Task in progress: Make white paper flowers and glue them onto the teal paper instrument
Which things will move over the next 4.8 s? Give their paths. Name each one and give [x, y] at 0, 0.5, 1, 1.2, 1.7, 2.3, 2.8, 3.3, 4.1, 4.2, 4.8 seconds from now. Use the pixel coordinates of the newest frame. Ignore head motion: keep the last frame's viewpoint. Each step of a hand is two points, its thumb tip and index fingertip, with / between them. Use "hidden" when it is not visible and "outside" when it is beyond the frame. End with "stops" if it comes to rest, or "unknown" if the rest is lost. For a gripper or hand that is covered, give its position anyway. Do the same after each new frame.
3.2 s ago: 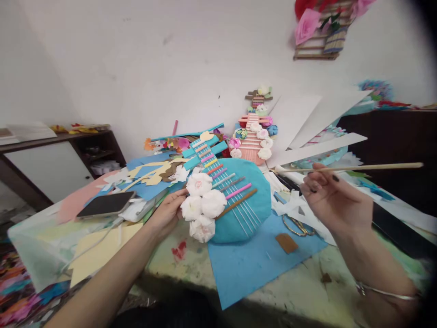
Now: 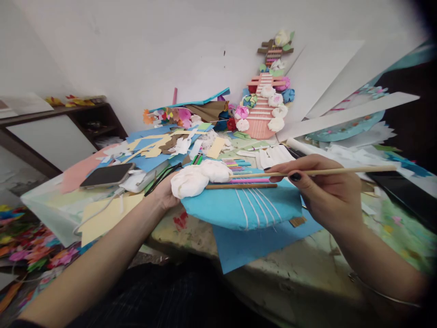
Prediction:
teal paper instrument with white flowers: hidden hidden hidden [244, 183] [241, 169] [238, 152] [239, 156] [236, 152] stops
thin wooden stick: [313, 172] [322, 179] [311, 181] [314, 184] [317, 183] [292, 191] [288, 189] [295, 202] [278, 204] [278, 204] [281, 200]
right hand: [289, 172]/[280, 171] [292, 177]/[282, 171] [290, 184]/[276, 179] [292, 188]/[279, 184] [301, 186]/[290, 181] [290, 197]/[274, 176] [287, 195]/[268, 179] [294, 207]/[274, 195] [282, 211]/[260, 202] [281, 210]/[259, 202] [281, 205]/[261, 196]

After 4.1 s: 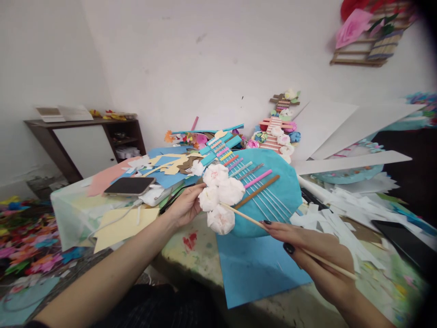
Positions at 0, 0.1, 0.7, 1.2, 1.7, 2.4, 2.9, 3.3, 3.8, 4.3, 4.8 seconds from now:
teal paper instrument with white flowers: [248, 185] [248, 186] [248, 185] [246, 183] [246, 181] [244, 195] [251, 228] [254, 232] [258, 234] stops
thin wooden stick: [288, 241] [288, 240] [291, 237] [293, 232] [293, 233] [381, 227] [357, 295] [419, 270] [318, 260] [309, 257] [307, 256]
left hand: [210, 190]/[215, 184] [210, 190]/[216, 184] [209, 190]/[214, 184] [208, 190]/[213, 184] [207, 188]/[212, 182] [211, 195]/[216, 189] [225, 246]/[226, 230] [224, 257]/[223, 247] [222, 257]/[224, 255] [224, 255]/[220, 255] [223, 257]/[218, 256]
right hand: [291, 248]/[273, 236] [290, 247]/[272, 236] [289, 242]/[273, 231] [295, 237]/[280, 226] [293, 237]/[279, 227] [388, 227]/[375, 211] [349, 289]/[326, 267] outside [336, 255]/[333, 255] [323, 253]/[322, 252] [322, 254]/[322, 253]

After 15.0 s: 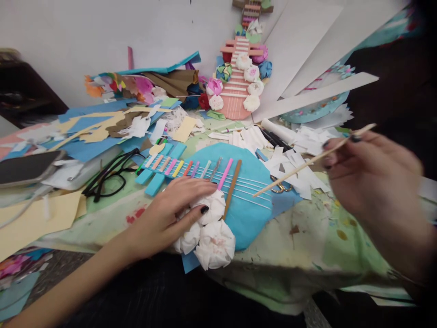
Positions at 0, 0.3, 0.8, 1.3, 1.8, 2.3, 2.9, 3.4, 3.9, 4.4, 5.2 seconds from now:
thin wooden stick: [314, 159] [269, 169] [261, 170] [245, 167] [244, 167] [239, 167] [241, 169] [239, 168] [245, 167] [269, 149] [224, 157]
left hand: [202, 210]/[220, 193] [203, 210]/[220, 193] [202, 208]/[220, 193] [205, 211]/[221, 193] [204, 208]/[219, 192] [204, 208]/[219, 193] [205, 207]/[220, 192] [206, 209]/[220, 191] [139, 205]/[140, 219] unknown
right hand: [346, 146]/[360, 142] [295, 153]/[303, 153] [283, 155]/[288, 152] [255, 147]/[258, 145] [251, 150]/[254, 146] [242, 148]/[243, 141] [245, 152]/[243, 144] [242, 150]/[241, 143] [250, 150]/[251, 143] [282, 131]/[286, 124] [238, 131]/[244, 124]

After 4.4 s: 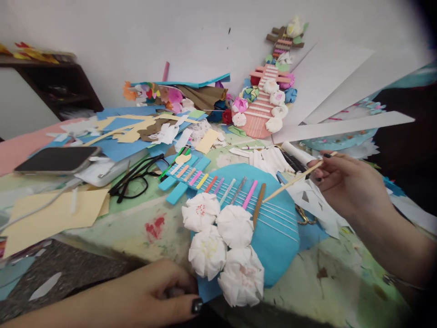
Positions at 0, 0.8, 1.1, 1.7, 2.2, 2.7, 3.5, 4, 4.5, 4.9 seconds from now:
teal paper instrument with white flowers: [244, 213] [244, 213] [244, 213] [244, 213] [244, 185] [268, 151] [253, 162] [244, 198] [247, 213] [257, 210]
thin wooden stick: [299, 177] [253, 179] [311, 170] hidden hidden hidden hidden hidden hidden hidden
right hand: [316, 162]/[323, 156] [273, 156]/[280, 150] [328, 149]/[332, 143] [299, 180]/[293, 183] [290, 179]/[282, 175] [293, 179]/[289, 173] [281, 188]/[279, 181] [286, 199]/[286, 205] [262, 145]/[262, 140] [251, 140]/[252, 135]

